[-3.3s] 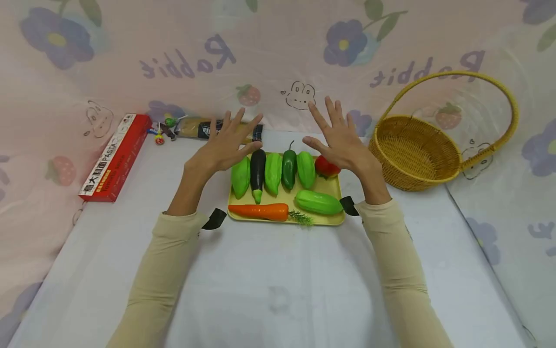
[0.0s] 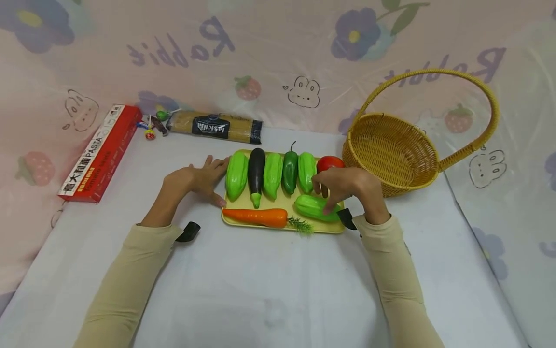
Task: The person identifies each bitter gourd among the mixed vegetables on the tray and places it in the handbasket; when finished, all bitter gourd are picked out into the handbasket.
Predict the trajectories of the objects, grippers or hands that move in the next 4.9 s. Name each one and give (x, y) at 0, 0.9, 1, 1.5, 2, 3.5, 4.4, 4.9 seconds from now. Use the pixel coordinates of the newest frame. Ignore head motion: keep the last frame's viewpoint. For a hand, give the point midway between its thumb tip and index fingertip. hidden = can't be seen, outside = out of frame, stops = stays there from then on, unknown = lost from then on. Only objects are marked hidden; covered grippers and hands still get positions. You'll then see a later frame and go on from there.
light green bitter gourd: (316, 208) (323, 194) (327, 188) (355, 146) (404, 135) (406, 150) stops
right hand: (324, 207) (329, 194) (330, 189) (363, 148) (412, 134) (407, 145) (338, 146) (313, 155)

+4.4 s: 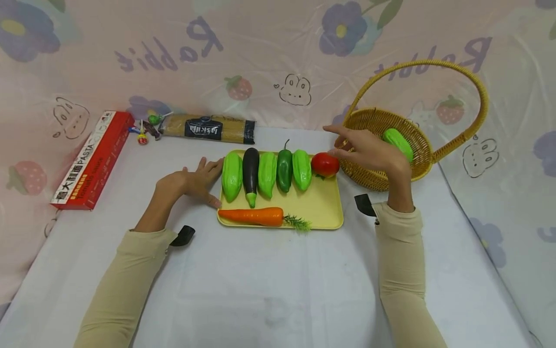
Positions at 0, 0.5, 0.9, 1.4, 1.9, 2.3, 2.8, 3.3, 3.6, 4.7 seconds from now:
light green bitter gourd: (301, 169) (301, 169) (301, 169) (300, 170) (303, 169) (306, 153) (326, 129) (373, 115) (390, 127) (375, 137)
right hand: (330, 141) (305, 152) (297, 166) (296, 171) (297, 172) (300, 158) (324, 132) (376, 115) (395, 129) (382, 139)

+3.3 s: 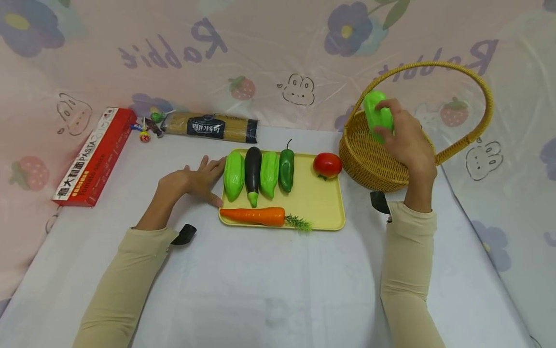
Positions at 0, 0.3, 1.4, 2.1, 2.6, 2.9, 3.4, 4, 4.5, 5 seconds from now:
light green bitter gourd: (378, 116) (394, 128) (379, 138) stops
right hand: (380, 116) (399, 130) (385, 140) (366, 127) (344, 128) (327, 131) (296, 144) (271, 165) (265, 173) (268, 174)

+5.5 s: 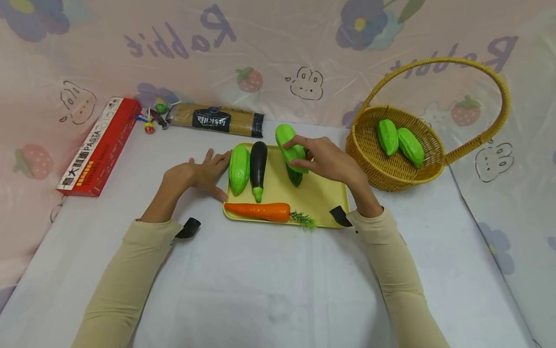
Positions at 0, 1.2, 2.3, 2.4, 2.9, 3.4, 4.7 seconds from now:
light green bitter gourd: (291, 148) (385, 132) (372, 138) stops
right hand: (290, 158) (385, 134) (376, 127) (375, 125) (328, 111) (265, 133) (235, 179)

